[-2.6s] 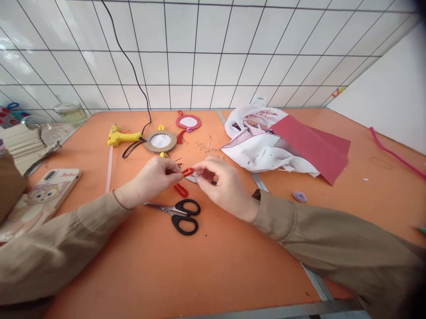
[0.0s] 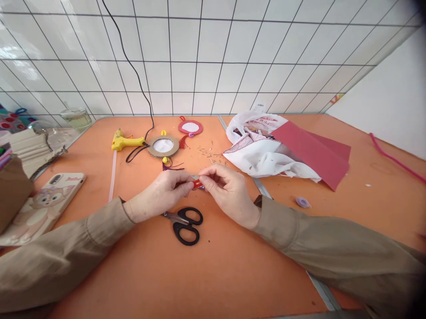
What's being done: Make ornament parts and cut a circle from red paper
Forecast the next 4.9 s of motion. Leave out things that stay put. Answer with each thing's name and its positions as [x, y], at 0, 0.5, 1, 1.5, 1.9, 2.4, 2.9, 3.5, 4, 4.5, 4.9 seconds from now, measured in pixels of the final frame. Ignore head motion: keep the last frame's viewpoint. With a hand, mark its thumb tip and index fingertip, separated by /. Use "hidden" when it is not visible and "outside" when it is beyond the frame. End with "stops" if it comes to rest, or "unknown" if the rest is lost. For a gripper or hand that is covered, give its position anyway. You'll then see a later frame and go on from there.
left hand: [194, 185]/[188, 195] [193, 188]/[187, 199] [191, 190]/[190, 198] [185, 186]/[175, 194] [185, 188]/[175, 195] [188, 191]/[176, 197] [194, 189]/[187, 200] [192, 190]/[177, 198] [193, 189]/[179, 197] [195, 192]/[182, 199] [195, 184]/[187, 196]
right hand: [200, 177]/[200, 182] [200, 178]/[198, 181] [198, 187]/[191, 183] [202, 182]/[196, 187] [202, 184]/[196, 191] [202, 184]/[198, 191] [202, 175]/[202, 186] [197, 182]/[201, 192] [198, 176]/[201, 187] [198, 175]/[205, 187] [196, 180]/[198, 186]

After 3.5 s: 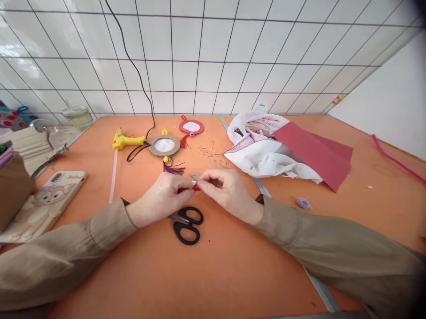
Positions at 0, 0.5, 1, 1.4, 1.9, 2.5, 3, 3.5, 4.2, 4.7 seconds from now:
red pipe cleaner loop: [196, 187] [197, 182] [198, 186] [196, 175] [198, 180] [194, 184] [197, 177] [172, 195] hidden hidden
red pipe cleaner loop: hidden hidden hidden hidden hidden hidden hidden [168, 188] [183, 168] [190, 168]
left hand: [193, 190]/[178, 197] [194, 189]/[180, 196] [196, 191]/[183, 199] [196, 184]/[188, 195] [195, 191]/[182, 198] [193, 188]/[190, 196] [188, 178]/[180, 187] [173, 155]/[160, 169] [186, 160]/[184, 179] [188, 165]/[179, 180]
right hand: [198, 182]/[202, 192] [199, 176]/[202, 186] [199, 175]/[206, 186] [197, 180]/[199, 185] [195, 184]/[194, 183] [194, 182]/[199, 187] [199, 173]/[204, 180] [174, 187]/[173, 195] [187, 160]/[188, 170] [186, 171]/[180, 169]

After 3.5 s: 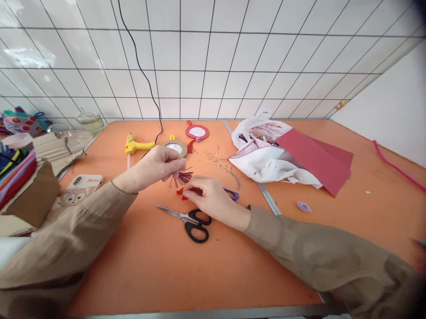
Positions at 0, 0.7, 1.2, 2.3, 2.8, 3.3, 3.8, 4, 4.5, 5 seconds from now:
red pipe cleaner loop: [180, 191] [195, 174] [201, 174] [202, 175] [197, 176] [199, 178] [198, 177] [197, 178] [197, 180] [199, 181]
left hand: [186, 162]/[176, 175] [199, 168]/[196, 184] [200, 172]/[191, 184] [199, 171]/[190, 184] [198, 175]/[190, 186] [197, 176]/[191, 187] [198, 176]/[189, 185] [199, 172]/[192, 186] [201, 174]/[193, 187] [197, 183]/[190, 192]
right hand: [186, 191]/[185, 198] [198, 167]/[199, 176] [197, 176]/[192, 175] [199, 177]/[194, 177] [199, 178]/[197, 180] [199, 178]/[198, 184] [198, 179]/[194, 180] [202, 176]/[198, 180] [202, 177]/[198, 180] [202, 180]/[202, 186]

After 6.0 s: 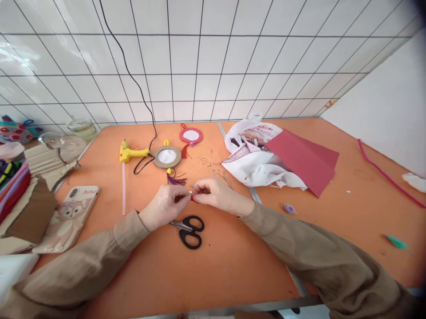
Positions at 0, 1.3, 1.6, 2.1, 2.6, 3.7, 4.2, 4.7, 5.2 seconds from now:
red pipe cleaner loop: [192, 197] [193, 188] [194, 184] [195, 189] stops
left hand: [189, 198]/[179, 206] [192, 187]/[187, 198] [195, 188]/[191, 198] [195, 187]/[192, 198] [201, 193]/[194, 203] [199, 193]/[190, 204] [203, 197]/[192, 208] [200, 193]/[190, 205] [198, 195]/[187, 205]
right hand: [192, 197]/[193, 200] [194, 190]/[197, 193] [195, 184]/[196, 184] [197, 184]/[198, 187] [196, 183]/[195, 186] [198, 186]/[201, 190] [199, 185]/[203, 193] [194, 188]/[192, 188] [197, 184]/[199, 190]

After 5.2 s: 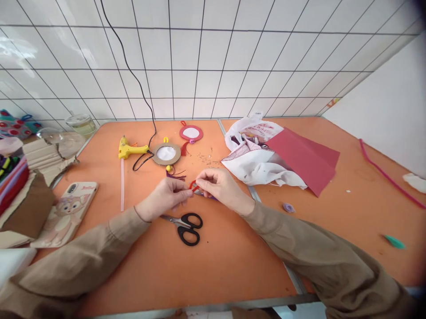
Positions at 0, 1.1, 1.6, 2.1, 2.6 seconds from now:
red pipe cleaner loop: [194, 186] [176, 195] stops
purple thread tassel: hidden hidden hidden [245, 120] [185, 167]
purple thread tassel: hidden [235, 139] [235, 139] [229, 134] [195, 196]
left hand: [197, 192]/[186, 202] [180, 177]/[172, 186] [181, 182]/[175, 192] [194, 175]/[195, 185] [190, 169]/[191, 175]
right hand: [196, 181]/[198, 187] [241, 140]/[235, 142] [251, 141]/[255, 140] [243, 121]/[247, 126] [198, 196]/[199, 201]

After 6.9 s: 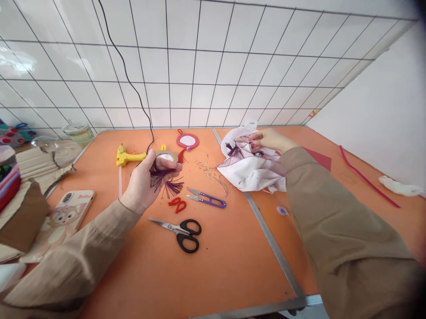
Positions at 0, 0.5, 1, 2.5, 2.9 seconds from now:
purple thread tassel: [160, 176] [160, 178] [162, 183] [173, 202] [173, 217]
small pink bell: hidden [249, 132] [198, 173] [197, 180] [196, 183]
left hand: [154, 148]/[173, 165] [155, 148]/[168, 167] [159, 149]/[168, 173] [195, 176]/[194, 182] [197, 179]/[194, 192]
right hand: [246, 140]/[246, 140] [244, 138]/[245, 134] [198, 179]/[196, 170] [196, 186]/[192, 178] [192, 190]/[185, 182]

